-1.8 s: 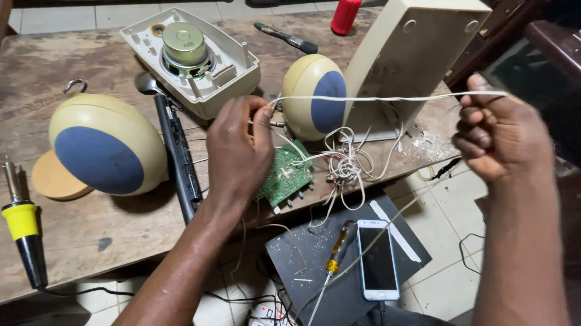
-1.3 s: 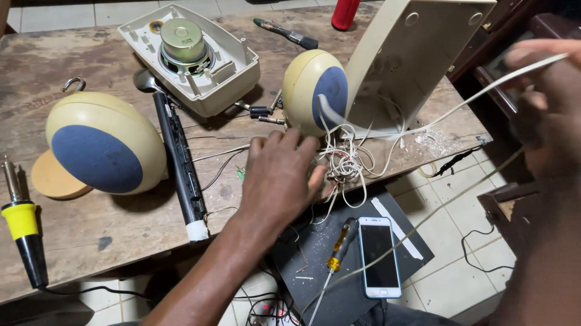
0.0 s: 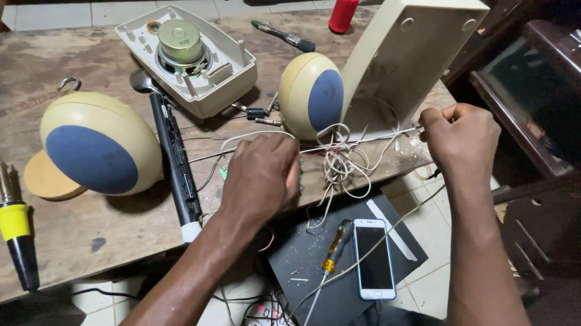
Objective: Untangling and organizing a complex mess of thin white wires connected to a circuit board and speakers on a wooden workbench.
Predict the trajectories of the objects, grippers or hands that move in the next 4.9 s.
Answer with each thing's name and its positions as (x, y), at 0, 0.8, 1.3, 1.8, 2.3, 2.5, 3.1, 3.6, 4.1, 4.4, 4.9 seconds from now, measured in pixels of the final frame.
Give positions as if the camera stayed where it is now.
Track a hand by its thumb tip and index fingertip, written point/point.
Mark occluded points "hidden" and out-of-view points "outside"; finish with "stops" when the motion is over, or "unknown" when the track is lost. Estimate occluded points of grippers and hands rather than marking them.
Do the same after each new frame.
tangled white wires: (341, 161) (343, 161) (338, 157) (335, 158) (329, 157) (331, 157) (327, 155) (324, 155) (329, 149) (332, 150) (331, 157)
left hand: (293, 161)/(290, 163) (325, 171)/(317, 158) (338, 165)/(328, 160) (320, 158)/(326, 152) (322, 167)/(326, 155) (322, 169)/(325, 152) (318, 172)/(325, 148) (316, 167)/(315, 168) (315, 187)/(325, 178) (323, 141)/(346, 165) (322, 161)/(325, 161)
right hand: (432, 117)/(434, 143) (385, 121)/(384, 101) (341, 139)/(343, 138) (336, 153)/(335, 148) (344, 155)/(341, 152) (342, 149)/(336, 142) (336, 159)/(333, 159) (336, 157)/(332, 162) (344, 144)/(341, 149) (346, 147)/(344, 151) (346, 162)/(335, 164)

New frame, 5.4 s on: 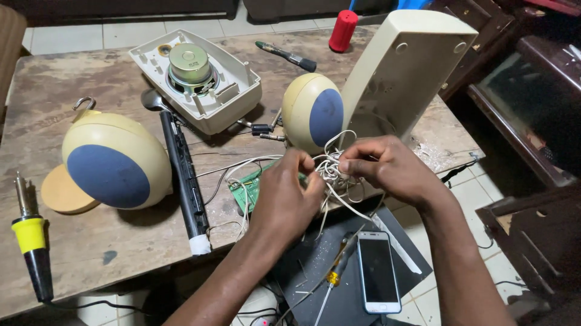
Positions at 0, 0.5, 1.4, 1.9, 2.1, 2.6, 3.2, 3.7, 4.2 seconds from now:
left hand: (315, 177)/(313, 173) (309, 180)/(306, 166) (314, 170)/(316, 176) (320, 176)/(322, 169) (310, 163)/(314, 159) (317, 181)/(322, 187) (338, 178)/(340, 177) (306, 136)/(309, 153) (329, 204)/(333, 220)
right hand: (343, 167)/(339, 174) (349, 157)/(345, 158) (335, 177)/(341, 178) (341, 172)/(335, 158) (349, 166)/(341, 162) (347, 166)/(339, 161) (352, 166)/(344, 161) (356, 167)/(344, 167) (356, 165)/(343, 155)

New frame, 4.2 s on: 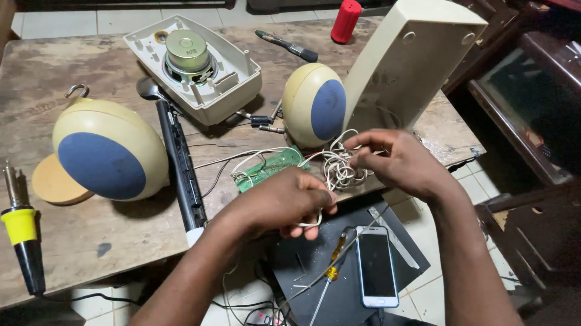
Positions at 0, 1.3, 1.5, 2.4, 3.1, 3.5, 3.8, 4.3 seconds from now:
left hand: (330, 198)/(334, 215) (345, 177)/(322, 159) (321, 173)/(315, 155) (311, 162)/(310, 160) (297, 169)/(307, 160) (310, 170)/(309, 179) (322, 167)/(315, 171) (326, 170)/(312, 157)
right hand: (357, 160)/(345, 149) (363, 161)/(356, 157) (446, 152)/(437, 150) (487, 117)/(485, 143) (421, 126)/(420, 132) (413, 132)/(413, 135) (369, 156)/(371, 143) (428, 131)/(428, 135)

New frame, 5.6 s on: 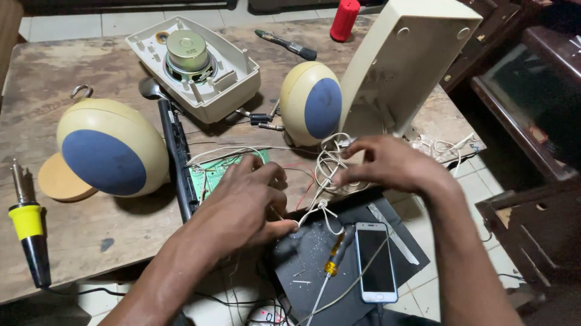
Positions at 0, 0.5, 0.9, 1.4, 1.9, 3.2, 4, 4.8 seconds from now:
tangled white wires: (332, 172) (363, 130) (382, 103) (384, 119) (359, 126) (387, 132) (337, 160) (322, 155)
left hand: (297, 232)/(278, 222) (290, 146)/(286, 141) (317, 158)/(298, 110) (188, 89)/(201, 66) (333, 135)/(328, 135) outside (316, 152)/(323, 155) (305, 148)/(318, 130)
right hand: (333, 181)/(340, 159) (389, 105)/(384, 108) (437, 71)/(425, 69) (425, 82)/(424, 92) (416, 83)/(373, 89) (425, 128)/(413, 115) (369, 158)/(368, 158) (347, 147)/(336, 131)

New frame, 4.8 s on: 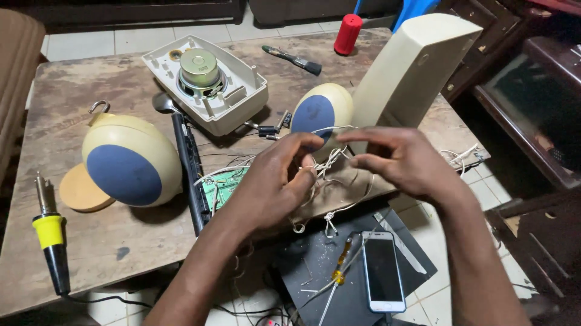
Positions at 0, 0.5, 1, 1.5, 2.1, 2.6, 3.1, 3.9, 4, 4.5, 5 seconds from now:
tangled white wires: (329, 168) (354, 147) (344, 154) (311, 177) (338, 141) (344, 140) (304, 132) (329, 151) (338, 148) (326, 153) (401, 138)
left hand: (313, 161)/(324, 143) (312, 184)/(307, 173) (286, 159)/(267, 114) (289, 142)/(295, 135) (296, 135)/(292, 153) (265, 125)/(282, 142) (263, 103)/(289, 94) (219, 94)/(233, 93) (216, 86)/(232, 93) (271, 107)/(293, 134) (302, 122)/(307, 91)
right hand: (353, 159)/(342, 143) (468, 93)/(462, 93) (488, 102)/(491, 116) (326, 183)/(322, 156) (365, 105)/(368, 119) (370, 106)/(372, 119) (319, 189)/(309, 156) (404, 196)/(409, 201) (404, 179)/(411, 189) (346, 146)/(341, 131) (446, 104)/(426, 94)

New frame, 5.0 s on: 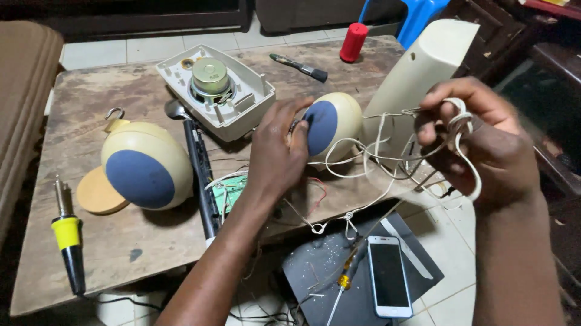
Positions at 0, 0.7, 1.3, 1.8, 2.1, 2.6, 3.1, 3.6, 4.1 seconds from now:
tangled white wires: (404, 145) (408, 157) (401, 150) (347, 158) (325, 178) (319, 174) (314, 177) (314, 176) (315, 171)
small cream and blue egg-shaped speaker: (330, 129) (274, 128) (280, 129) stops
left hand: (308, 129)/(312, 100) (281, 155)/(264, 89) (301, 157)/(276, 90) (342, 160)/(352, 163) (309, 181)/(316, 174) (305, 174)/(307, 172) (303, 177)/(296, 182) (297, 181)/(301, 179) (299, 169)/(305, 164)
right hand: (447, 113)/(428, 103) (522, 131)/(479, 125) (465, 109)/(439, 94) (353, 150)/(346, 136) (328, 167)/(332, 175) (321, 165)/(312, 162) (313, 173)/(310, 167) (320, 172)/(320, 167) (331, 170)/(327, 170)

